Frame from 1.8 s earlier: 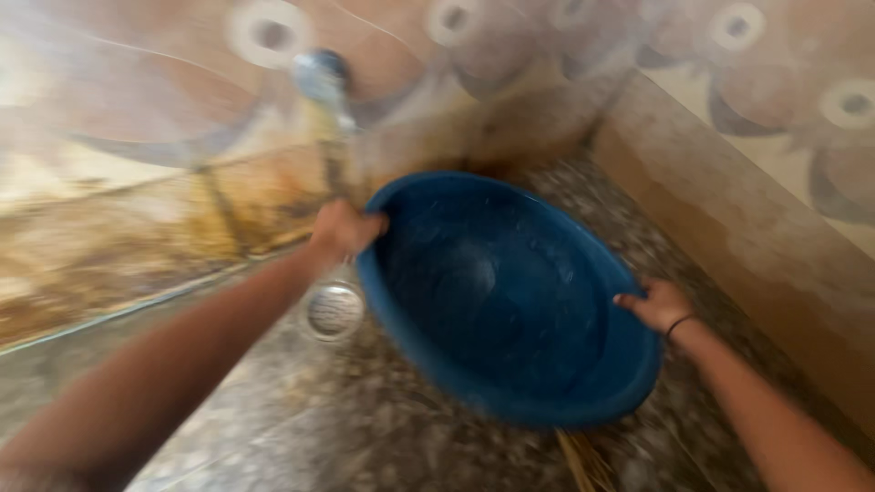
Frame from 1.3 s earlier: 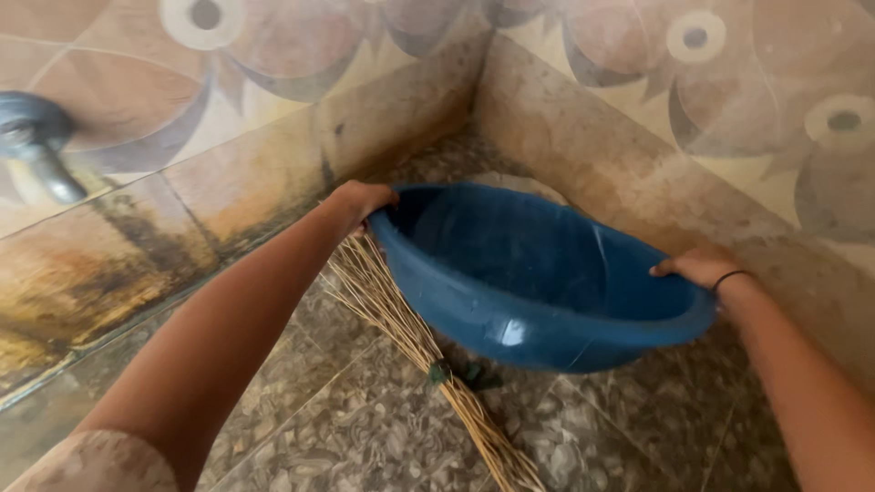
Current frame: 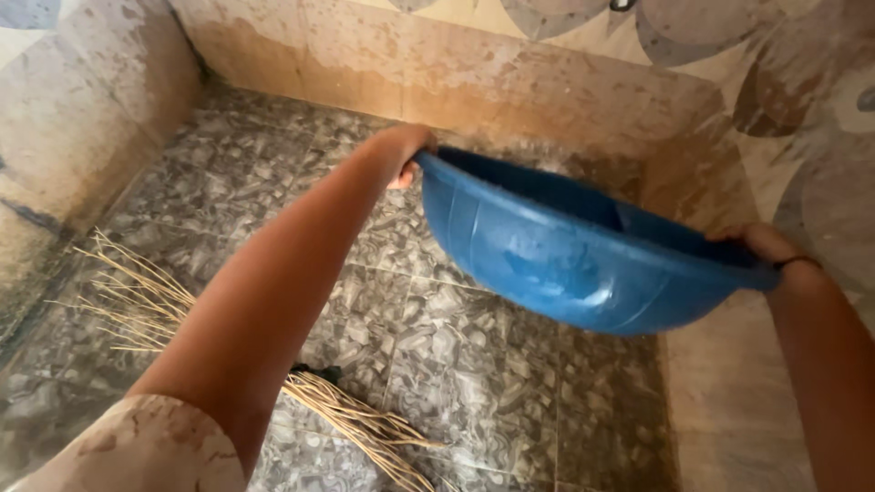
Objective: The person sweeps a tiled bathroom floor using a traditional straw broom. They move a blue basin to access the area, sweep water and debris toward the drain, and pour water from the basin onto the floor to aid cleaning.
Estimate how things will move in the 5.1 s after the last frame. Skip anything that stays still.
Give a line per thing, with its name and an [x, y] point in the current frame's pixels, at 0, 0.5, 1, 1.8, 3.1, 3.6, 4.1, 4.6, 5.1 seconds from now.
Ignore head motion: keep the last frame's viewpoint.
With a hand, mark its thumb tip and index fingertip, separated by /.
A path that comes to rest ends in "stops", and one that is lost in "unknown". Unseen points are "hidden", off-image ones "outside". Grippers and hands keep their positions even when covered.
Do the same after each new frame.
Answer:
blue plastic basin: [585, 246] [575, 310] [485, 168] [454, 290] [224, 335] outside outside outside hidden
left hand: [432, 148]/[419, 151] [405, 258]/[388, 269] [308, 164]/[302, 179] [326, 197]/[315, 209] outside outside unknown
right hand: [718, 234]/[714, 240] [688, 244]/[687, 249] [619, 63]/[629, 57] [591, 283]/[585, 288] [375, 231]/[389, 224] outside outside outside outside

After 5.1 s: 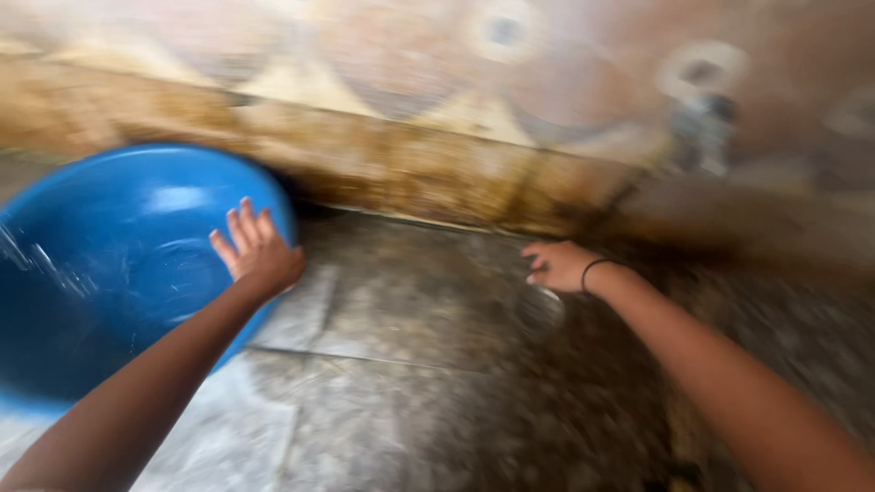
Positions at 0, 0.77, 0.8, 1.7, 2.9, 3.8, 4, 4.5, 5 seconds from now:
straw broom with green tie: [684, 444] [778, 449] [807, 462] [842, 469] outside outside outside outside [704, 310]
left hand: [290, 257]/[261, 212] [690, 354]/[684, 330] [694, 358]/[686, 336] [721, 351]/[729, 333] [702, 263]/[706, 247] [685, 265]/[697, 245] [696, 277]/[698, 256] [633, 257]/[627, 248] [406, 334]/[390, 328]
right hand: [531, 281]/[527, 254] [730, 488]/[751, 490] [756, 491]/[780, 491] outside outside outside outside outside [704, 307]/[668, 272]

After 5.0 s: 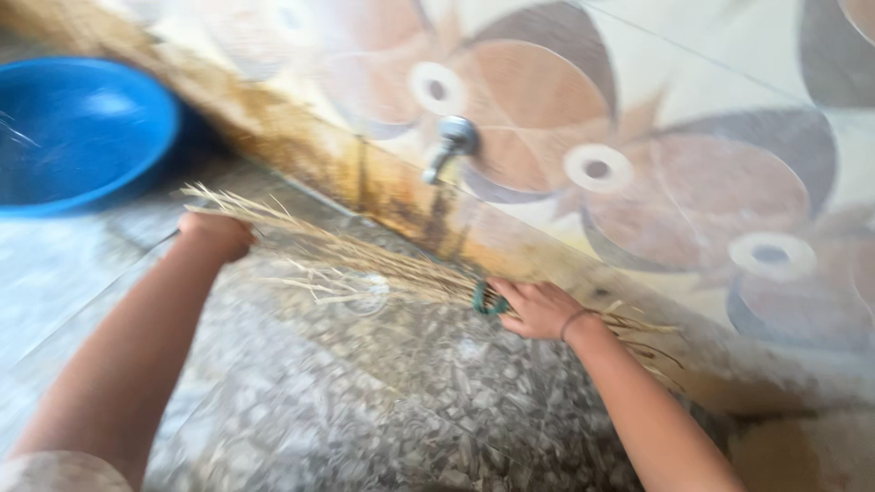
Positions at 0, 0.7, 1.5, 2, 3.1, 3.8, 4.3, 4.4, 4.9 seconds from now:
straw broom with green tie: [451, 284] [247, 246] outside [141, 468] [279, 468] [322, 347] [262, 320] [293, 367] [186, 323]
left hand: [249, 245]/[245, 240] outside outside outside outside [124, 419]/[74, 445] [129, 406]/[63, 426] [123, 410]/[57, 432] [96, 441]/[19, 476]
right hand: [510, 320]/[496, 281] [301, 253]/[264, 223] [17, 368]/outside [186, 447]/[141, 442] [293, 445]/[276, 433] [342, 337]/[333, 320] [289, 316]/[299, 299] [317, 348]/[308, 334] [226, 326]/[240, 323]

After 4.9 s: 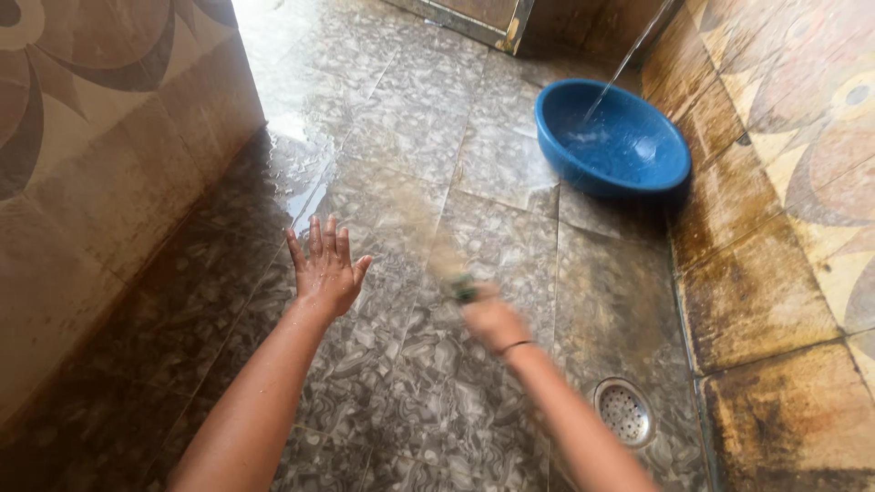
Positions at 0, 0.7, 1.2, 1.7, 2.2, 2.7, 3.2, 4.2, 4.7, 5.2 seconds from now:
straw broom with green tie: [459, 280] [551, 286] [617, 295] [581, 237] [590, 235] [424, 271] [471, 298] [495, 312] [567, 340] [336, 340]
left hand: [367, 257]/[342, 226] [325, 268]/[297, 237] [363, 255]/[342, 223] [377, 253]/[359, 222] [377, 258]/[360, 227] [381, 256]/[360, 224] [333, 270]/[308, 237] [356, 272]/[331, 242] [357, 284]/[330, 256] [353, 252]/[336, 228]
right hand: [467, 310]/[469, 321] [550, 296]/[561, 278] [605, 291]/[607, 292] [574, 232]/[587, 214] [588, 239]/[598, 218] [431, 294]/[432, 258] [473, 313]/[471, 327] [499, 327]/[504, 338] [567, 343]/[574, 334] [365, 355]/[343, 333]

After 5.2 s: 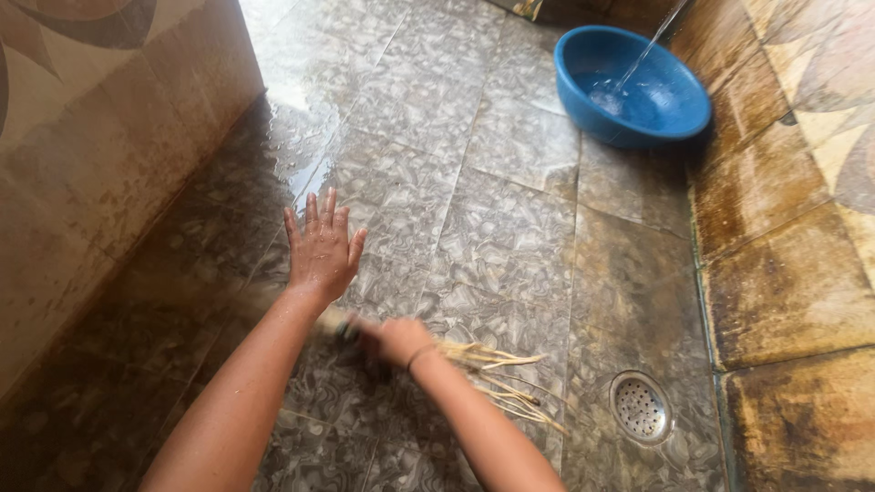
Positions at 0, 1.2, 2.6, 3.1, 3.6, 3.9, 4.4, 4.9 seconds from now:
straw broom with green tie: [342, 324] [514, 244] [416, 364] [430, 374] [467, 288] [441, 416] [478, 314] [439, 270]
left hand: [361, 233]/[343, 205] [460, 239]/[424, 221] [366, 341]/[394, 352] [394, 358]/[434, 369] [414, 271]/[464, 286] [408, 392]/[447, 410] [427, 298]/[457, 303] [398, 286]/[413, 269]
right hand: [372, 341]/[349, 317] [521, 234]/[520, 237] [669, 439]/[635, 471] [689, 420]/[655, 447] [679, 387]/[647, 409] [686, 398]/[651, 422] [658, 436]/[698, 425] [658, 418]/[690, 409]

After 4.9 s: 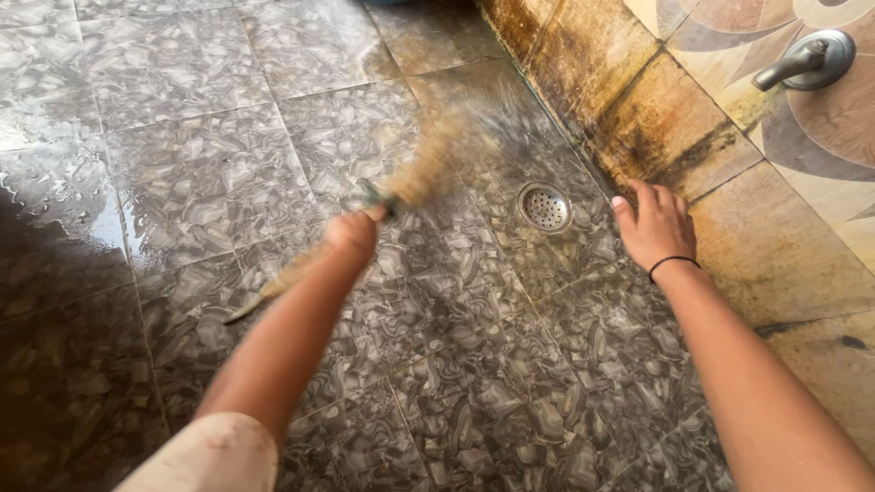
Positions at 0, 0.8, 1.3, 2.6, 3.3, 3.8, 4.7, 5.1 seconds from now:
straw broom with green tie: [383, 205] [425, 266] [454, 179] [627, 282] [660, 230] [465, 295] [491, 195] [483, 200]
left hand: [360, 242]/[360, 219] [412, 282]/[435, 258] [450, 204]/[432, 173] [426, 224]/[387, 212] [400, 222]/[376, 210] [390, 212]/[379, 204] [319, 198]/[310, 191] [327, 189]/[315, 171]
right hand: [618, 202]/[634, 181] [570, 217]/[581, 233] [471, 217]/[466, 237] [670, 329]/[644, 272] [707, 291]/[696, 232] [493, 340]/[484, 292] [510, 236]/[517, 223] [498, 242]/[504, 227]

